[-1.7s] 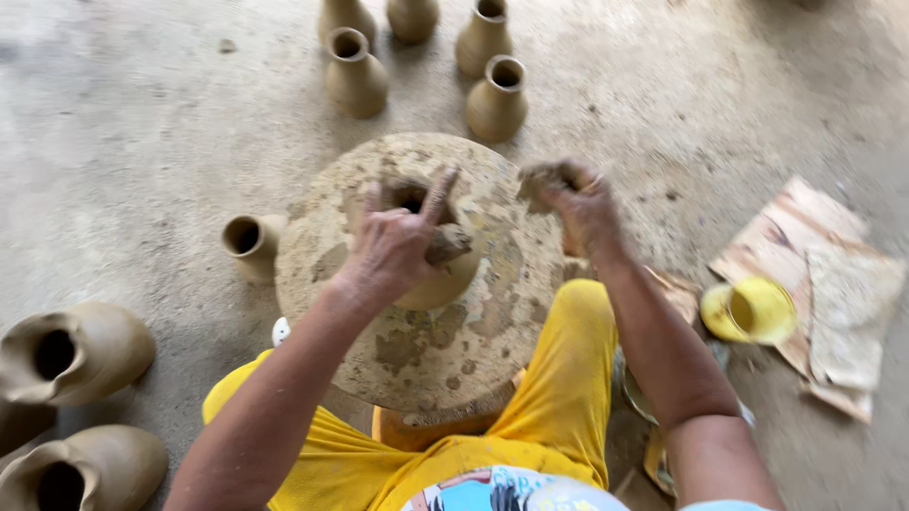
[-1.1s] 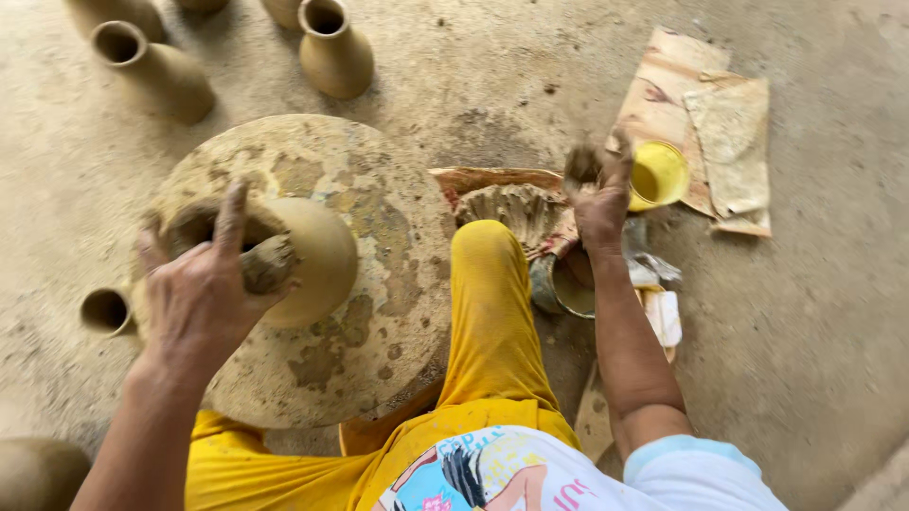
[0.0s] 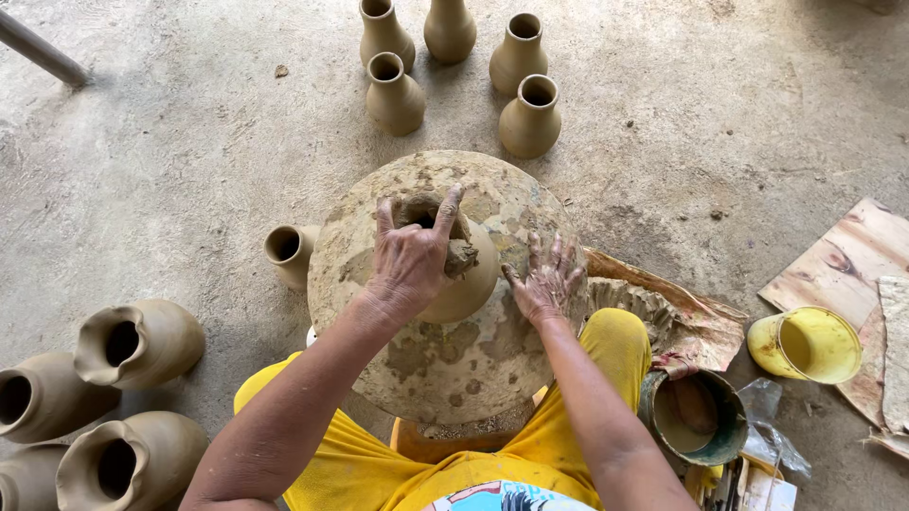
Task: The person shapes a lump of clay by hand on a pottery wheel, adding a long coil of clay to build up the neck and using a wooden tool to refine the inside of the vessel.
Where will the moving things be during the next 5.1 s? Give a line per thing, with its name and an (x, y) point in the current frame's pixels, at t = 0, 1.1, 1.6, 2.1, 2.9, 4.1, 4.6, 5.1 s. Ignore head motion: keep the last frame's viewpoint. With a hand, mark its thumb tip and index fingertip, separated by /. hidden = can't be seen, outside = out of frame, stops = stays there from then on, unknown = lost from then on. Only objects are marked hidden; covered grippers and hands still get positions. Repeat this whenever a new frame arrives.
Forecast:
unfinished clay vase with thick rim: (447, 263) (442, 255) (445, 258) (442, 257) (427, 250) (438, 248) (438, 248) (439, 256)
thick clay coil: (442, 231) (435, 217) (437, 218) (435, 213) (426, 212) (437, 210) (437, 210) (435, 221)
left hand: (453, 269)/(456, 176) (460, 299)/(457, 168) (454, 266)/(455, 170) (449, 243)/(452, 158) (441, 203)/(408, 142) (349, 280)/(314, 260) (376, 319)/(319, 308) (427, 300)/(406, 224)
right hand: (504, 266)/(534, 233) (519, 237)/(566, 207) (521, 246)/(554, 217) (516, 275)/(560, 250) (529, 231)/(545, 202) (479, 217)/(470, 198) (482, 238)/(484, 209) (474, 249)/(476, 216)

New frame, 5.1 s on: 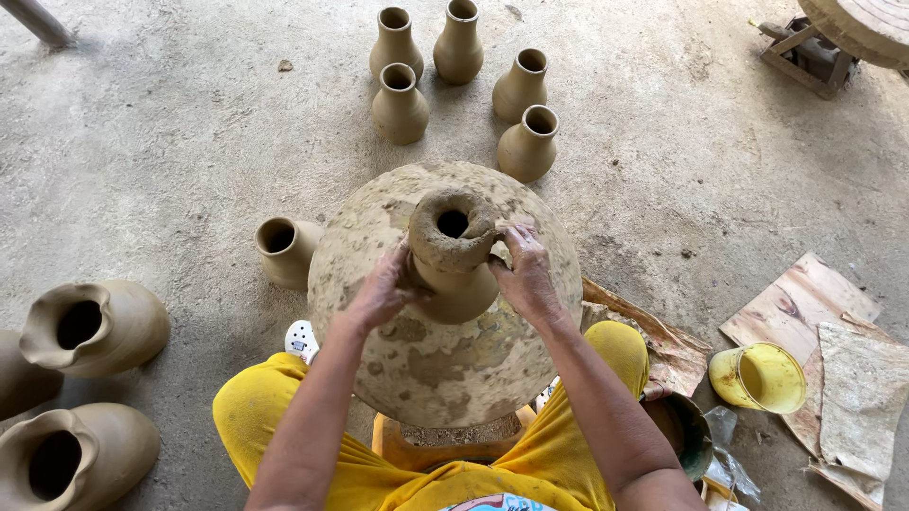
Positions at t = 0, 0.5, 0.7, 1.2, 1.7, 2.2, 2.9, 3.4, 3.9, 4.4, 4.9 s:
thick clay coil: (453, 229) (454, 227) (455, 228) (461, 226) (465, 228) (470, 222) (467, 220) stops
left hand: (435, 304)/(419, 230) (461, 302)/(409, 248) (475, 307)/(411, 257) (426, 297)/(386, 234) (449, 307)/(422, 234) (458, 307)/(412, 241) (458, 302)/(417, 235) (446, 312)/(417, 261) (425, 282)/(380, 226) (438, 294)/(417, 217) (470, 299)/(415, 234)
right hand: (488, 259)/(493, 229) (486, 274)/(497, 241) (483, 279)/(498, 245) (485, 312)/(481, 320) (494, 255)/(494, 241) (447, 352)/(434, 343) (492, 270)/(506, 249) (465, 294)/(476, 269) (512, 264)/(516, 249) (490, 258)/(509, 224) (474, 270)/(507, 228)

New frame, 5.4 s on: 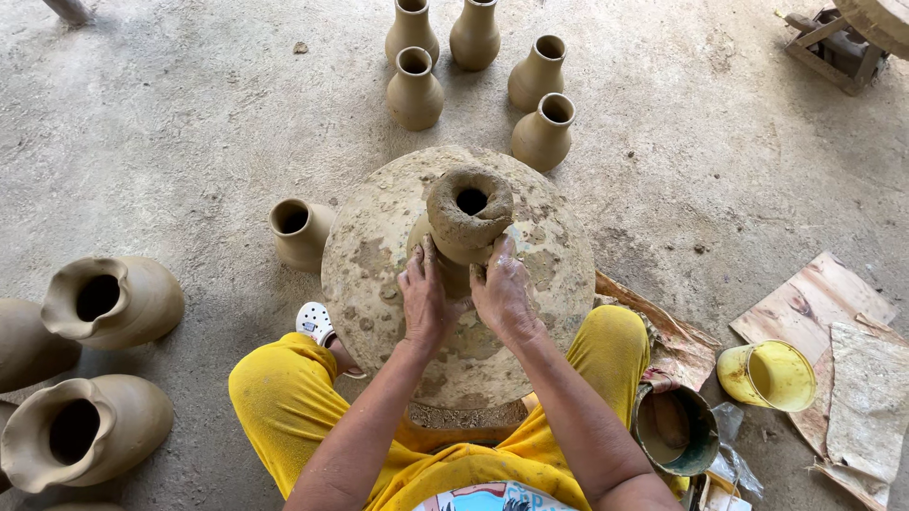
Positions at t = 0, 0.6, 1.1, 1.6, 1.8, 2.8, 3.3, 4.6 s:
left hand: (470, 301)/(421, 237) (414, 230)/(395, 204) (473, 209)/(455, 154) (501, 265)/(442, 178) (501, 265)/(443, 179) (495, 262)/(420, 194) (506, 258)/(435, 151) (456, 354)/(454, 333)
right hand: (480, 246)/(473, 252) (475, 319)/(460, 317) (564, 255)/(561, 248) (495, 210)/(498, 203) (497, 223)/(496, 205) (493, 212)/(526, 175) (560, 235)/(562, 224) (502, 210)/(497, 197)

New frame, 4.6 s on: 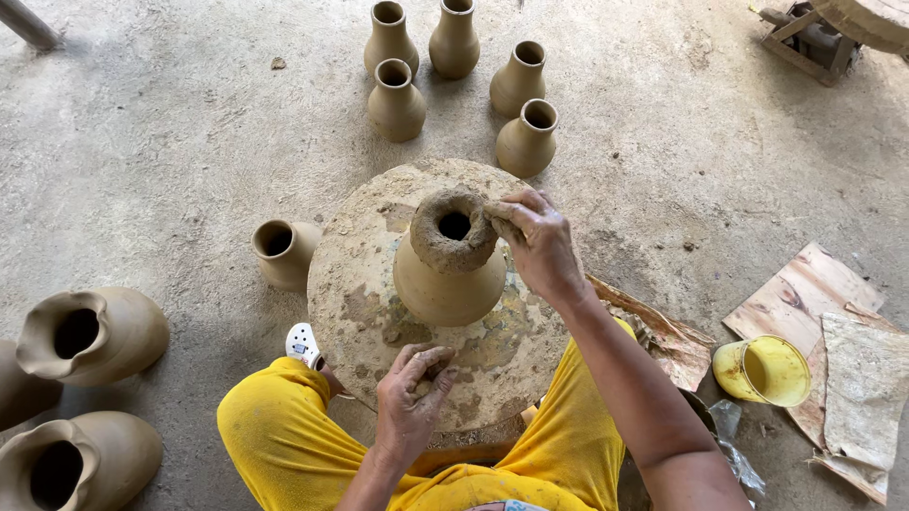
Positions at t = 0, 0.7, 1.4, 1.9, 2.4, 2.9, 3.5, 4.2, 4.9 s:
unfinished clay vase with thick rim: (450, 265) (448, 265) (453, 270) (392, 241) (392, 241) (392, 241) (392, 241) (457, 266) (458, 266)
thick clay coil: (454, 230) (453, 229) (458, 234) (380, 209) (380, 209) (380, 209) (380, 209) (460, 229) (461, 230)
left hand: (453, 372)/(449, 350) (465, 382)/(462, 359) (470, 384)/(467, 357) (451, 364)/(450, 276) (469, 339)/(466, 298) (392, 210)/(379, 173) (447, 249)/(389, 183) (474, 264)/(413, 196) (490, 269)/(412, 200)
right hand: (492, 223)/(487, 210) (504, 229)/(508, 203) (467, 210)/(487, 165) (503, 309)/(497, 286) (682, 308)/(684, 298) (568, 204)/(531, 172) (503, 200)/(488, 177) (486, 219)/(487, 188) (494, 187)/(483, 164)

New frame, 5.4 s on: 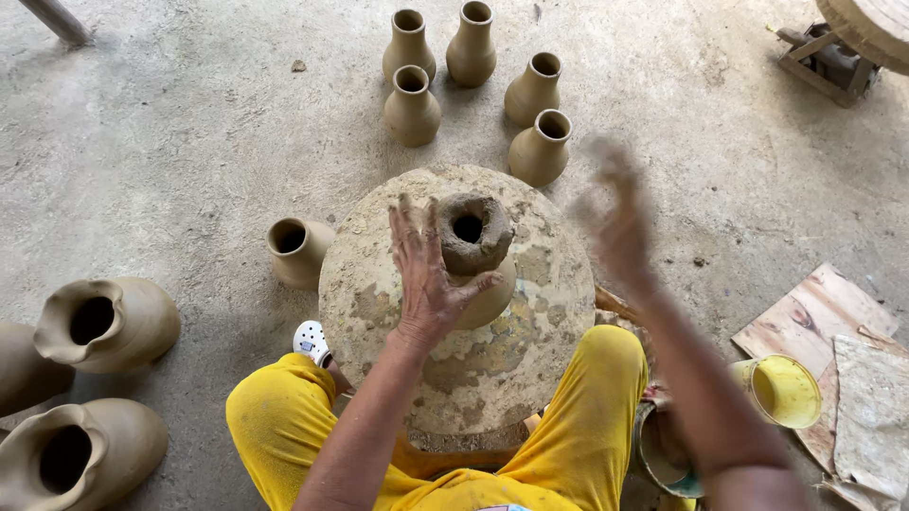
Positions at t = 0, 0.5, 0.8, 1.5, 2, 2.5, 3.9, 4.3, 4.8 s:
left hand: (498, 283)/(430, 208) (485, 275)/(475, 213) (484, 286)/(410, 212) (488, 283)/(422, 216) (490, 300)/(410, 211) (495, 286)/(420, 197) (491, 290)/(419, 198) (491, 303)/(419, 199) (493, 293)/(422, 193)
right hand: (572, 196)/(590, 163) (806, 87)/(821, 62) (501, 221)/(493, 211) (494, 257)/(509, 264) (496, 220)/(502, 210) (503, 229)/(477, 228) (505, 259)/(465, 224) (507, 272)/(470, 220) (496, 289)/(466, 245)

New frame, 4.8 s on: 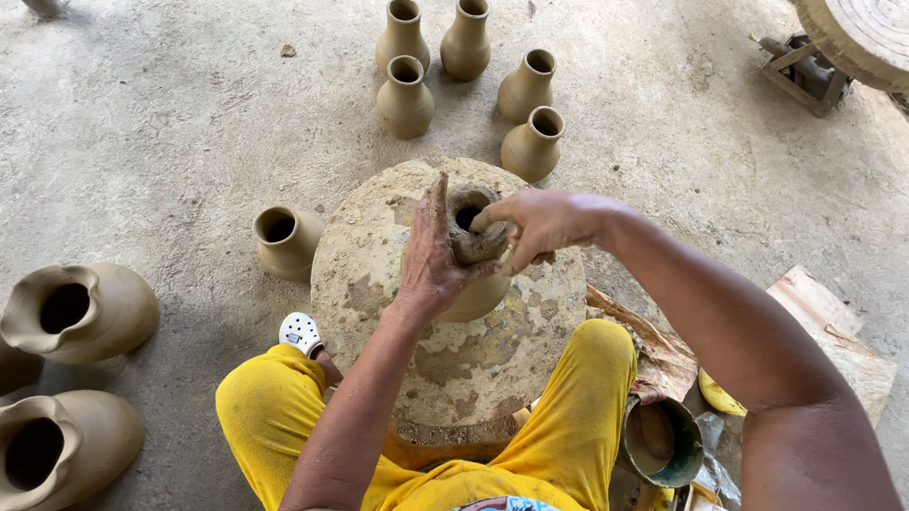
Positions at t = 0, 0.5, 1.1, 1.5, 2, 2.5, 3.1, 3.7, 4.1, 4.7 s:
left hand: (503, 279)/(438, 175) (497, 281)/(425, 181) (499, 290)/(430, 179) (496, 285)/(451, 158) (497, 277)/(440, 159) (489, 194)/(459, 131) (473, 219)/(498, 150) (458, 195)/(491, 152) (476, 195)/(496, 150) (465, 194)/(488, 150)
right hand: (508, 273)/(477, 230) (515, 179)/(511, 170) (532, 253)/(531, 254) (505, 174)/(497, 165) (476, 206)/(461, 182) (539, 229)/(548, 196) (533, 278)/(528, 248) (525, 335)/(521, 299) (511, 360)/(506, 328) (462, 407)/(448, 388)

